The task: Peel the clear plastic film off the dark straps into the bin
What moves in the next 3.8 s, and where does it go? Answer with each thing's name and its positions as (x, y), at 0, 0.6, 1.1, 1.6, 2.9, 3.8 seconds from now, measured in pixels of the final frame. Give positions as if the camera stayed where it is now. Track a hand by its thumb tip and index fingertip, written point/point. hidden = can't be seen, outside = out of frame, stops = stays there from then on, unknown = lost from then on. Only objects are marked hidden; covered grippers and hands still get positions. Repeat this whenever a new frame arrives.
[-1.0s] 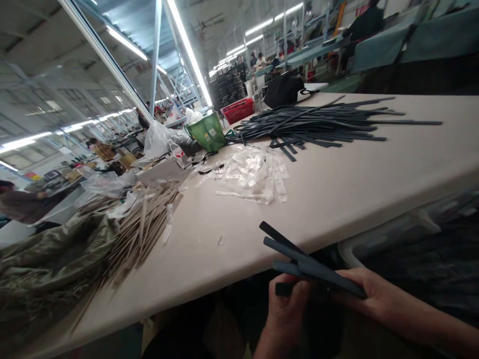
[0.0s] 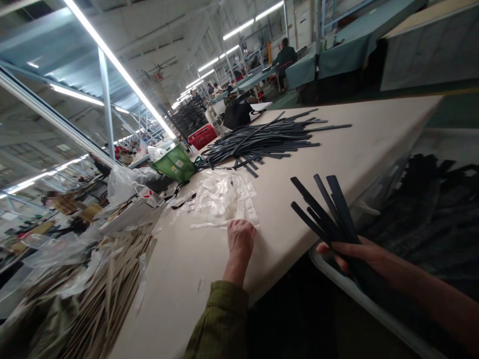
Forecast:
bundle of dark straps: (337, 227) (276, 239) (288, 242) (283, 236) (291, 250) (256, 289)
clear plastic sleeve: (241, 206) (274, 266) (280, 268) (291, 273) (77, 328) (162, 315)
left hand: (253, 228)/(254, 234) (275, 280)/(281, 282) (276, 283)/(284, 278) (290, 297)/(289, 285) (56, 336)/(66, 341) (199, 308)/(208, 307)
right hand: (328, 242)/(320, 251) (276, 259)/(280, 254) (293, 263)/(291, 261) (288, 256)/(291, 253) (293, 274)/(298, 277) (267, 318)/(270, 317)

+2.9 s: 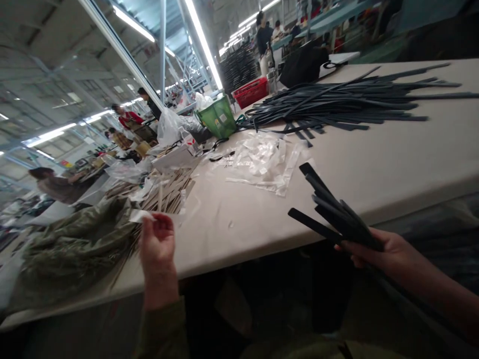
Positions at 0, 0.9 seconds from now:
bundle of dark straps: (344, 221) (292, 241)
clear plastic sleeve: (153, 215) (208, 230)
left hand: (142, 215)/(148, 220) (239, 236)/(243, 239)
right hand: (341, 241)/(340, 247) (300, 264)/(301, 264)

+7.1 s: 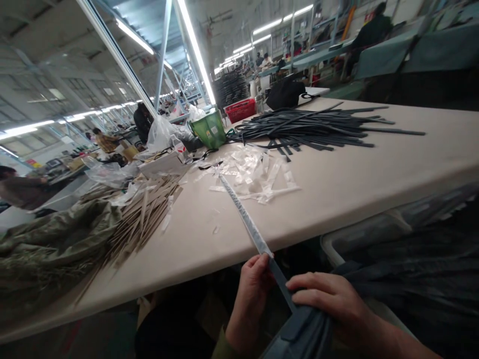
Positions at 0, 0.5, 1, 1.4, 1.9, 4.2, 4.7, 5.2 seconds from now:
bundle of dark straps: (303, 331) (289, 300) (343, 269) (338, 204) (321, 243) hidden (343, 243) (351, 241)
clear plastic sleeve: (245, 215) (256, 224) (262, 270) (318, 272) (328, 313) hidden hidden hidden
single dark strap: (281, 281) (280, 257) (247, 241) (289, 244) (323, 296) hidden hidden hidden
left hand: (267, 255)/(271, 259) (263, 244)/(276, 254) (222, 184)/(225, 183) (288, 256)/(288, 254) (336, 293)/(330, 286) (184, 218)/(184, 220) (227, 196)/(227, 193) (234, 189)/(231, 191)
right hand: (304, 304)/(296, 306) (303, 281)/(298, 278) (336, 286)/(323, 300) (325, 216)/(306, 205) (338, 268)/(326, 264) unknown

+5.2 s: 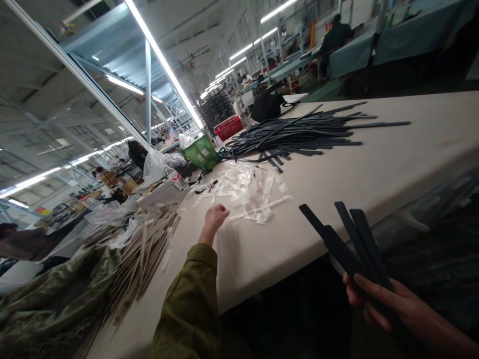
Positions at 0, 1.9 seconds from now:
bundle of dark straps: (359, 259) (313, 219)
right hand: (351, 270)/(345, 288) (306, 225)/(299, 229)

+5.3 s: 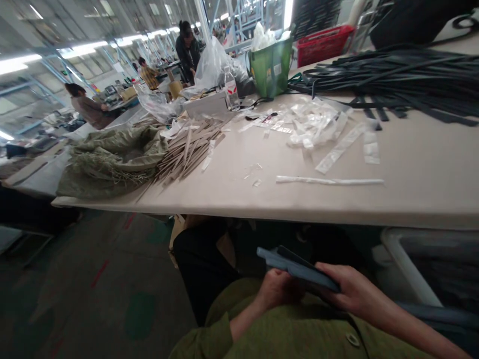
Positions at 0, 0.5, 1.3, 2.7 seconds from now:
bundle of dark straps: (303, 271) (294, 242) (299, 244) hidden
clear plastic sleeve: hidden (289, 252) (298, 260) (325, 313)
single dark strap: hidden (292, 251) (303, 260) (283, 274)
left hand: (294, 263)/(289, 274) (290, 246)/(285, 252) (292, 247)/(288, 254) (275, 245)/(274, 236)
right hand: (312, 285)/(320, 291) (308, 263)/(316, 272) (312, 264)/(320, 271) unknown

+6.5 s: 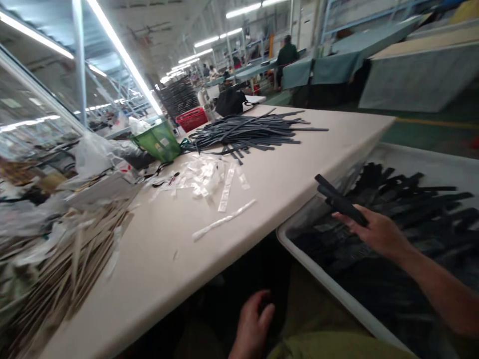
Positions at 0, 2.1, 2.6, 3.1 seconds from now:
bundle of dark straps: (343, 203) hidden hidden (272, 247)
clear plastic sleeve: hidden (217, 212) (211, 213) (219, 223)
left hand: (270, 305)/(270, 292) (234, 240)/(236, 245) (252, 262)/(255, 258) (233, 236)/(239, 241)

